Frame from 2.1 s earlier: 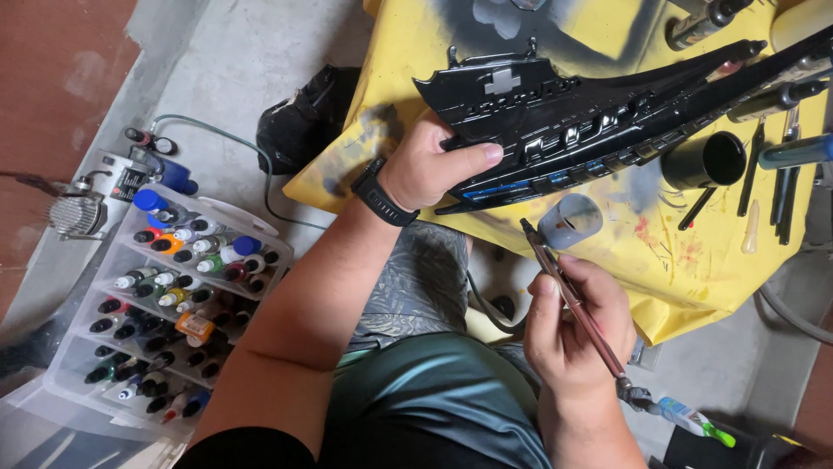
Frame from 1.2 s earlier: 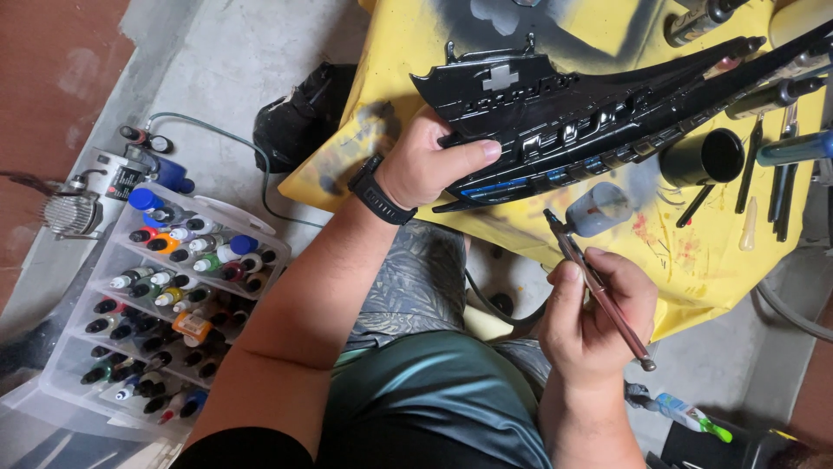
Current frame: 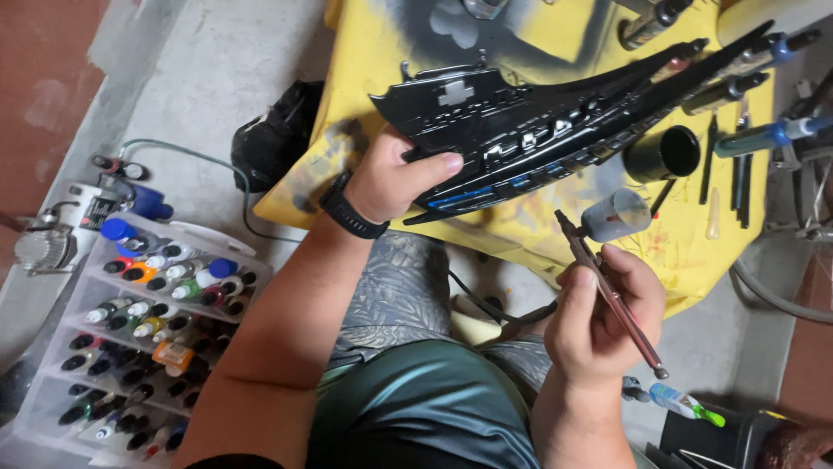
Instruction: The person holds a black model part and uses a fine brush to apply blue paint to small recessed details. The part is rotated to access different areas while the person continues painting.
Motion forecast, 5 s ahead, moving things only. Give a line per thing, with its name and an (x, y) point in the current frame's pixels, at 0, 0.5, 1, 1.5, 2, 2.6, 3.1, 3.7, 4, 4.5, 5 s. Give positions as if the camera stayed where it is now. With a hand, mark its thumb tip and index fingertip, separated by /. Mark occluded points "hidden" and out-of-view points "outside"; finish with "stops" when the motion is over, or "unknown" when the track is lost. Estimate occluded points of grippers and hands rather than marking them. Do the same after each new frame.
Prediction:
glossy black wing-shaped model part: (536, 134) (531, 133) (531, 136) (534, 135) (532, 136) (532, 136) (529, 136) (521, 141) (510, 133) (509, 130) (534, 137)
red-handled airbrush with paint cup: (600, 283) (609, 281) (600, 279) (600, 277) (633, 271) (624, 271) (662, 266) (681, 271) (720, 288) (717, 295) (704, 295)
left hand: (460, 161)/(466, 120) (449, 158)/(458, 119) (451, 152)/(465, 113) (451, 154)/(466, 116) (448, 160)/(461, 117) (450, 156)/(462, 113) (449, 158)/(460, 114) (444, 152)/(450, 102) (425, 143)/(439, 96) (421, 135)/(434, 94) (436, 132)/(450, 126)
right hand: (589, 268)/(610, 249) (594, 260)/(614, 245) (583, 262)/(602, 253) (582, 259)/(603, 250) (623, 257)/(643, 240) (607, 251)/(628, 242) (650, 247)/(673, 230) (669, 255)/(698, 238) (708, 268)/(738, 252) (706, 278)/(736, 262) (690, 280)/(718, 269)

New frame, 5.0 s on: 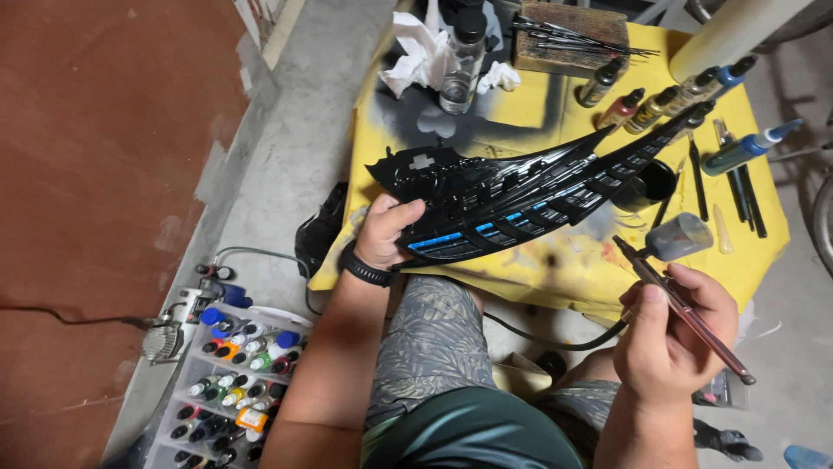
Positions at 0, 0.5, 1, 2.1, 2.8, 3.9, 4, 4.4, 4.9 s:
glossy black wing-shaped model part: (501, 193) (495, 186) (497, 184) (510, 208) (509, 212) (473, 165) (471, 169) (469, 174) (474, 181)
red-handled airbrush with paint cup: (674, 300) (668, 300) (668, 301) (661, 306) (661, 310) (624, 351) (624, 352) (626, 354) (633, 359)
left hand: (423, 204)/(435, 197) (414, 189)/(435, 180) (415, 188)/(434, 183) (430, 211)/(444, 189) (427, 217)/(442, 195) (412, 248)/(393, 202) (414, 252)/(391, 208) (413, 258)/(383, 216) (415, 254)/(407, 215)
right hand: (657, 288)/(680, 274) (649, 290)/(672, 274) (650, 290)/(674, 277) (645, 291)/(668, 279) (645, 298)/(667, 285) (616, 347)/(620, 332) (613, 349)/(618, 334) (619, 350)/(623, 333) (624, 355)/(629, 336)

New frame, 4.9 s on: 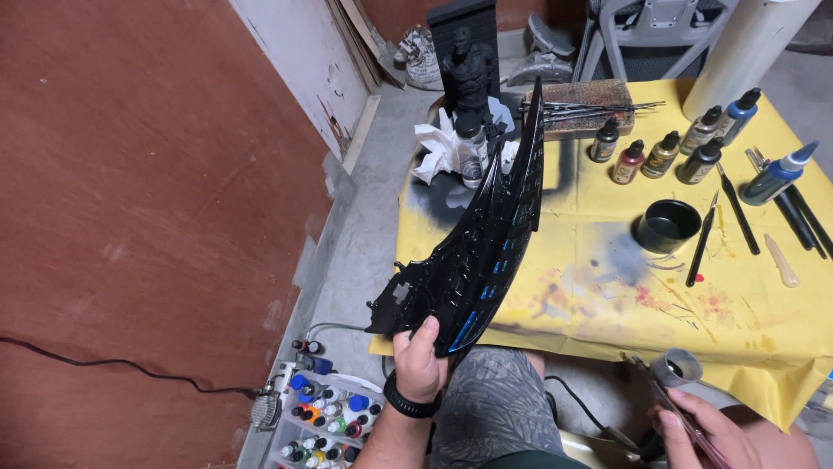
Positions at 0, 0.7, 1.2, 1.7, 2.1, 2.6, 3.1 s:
glossy black wing-shaped model part: (479, 250) (472, 253) (476, 256) (489, 260) (496, 260) (501, 262) (504, 262)

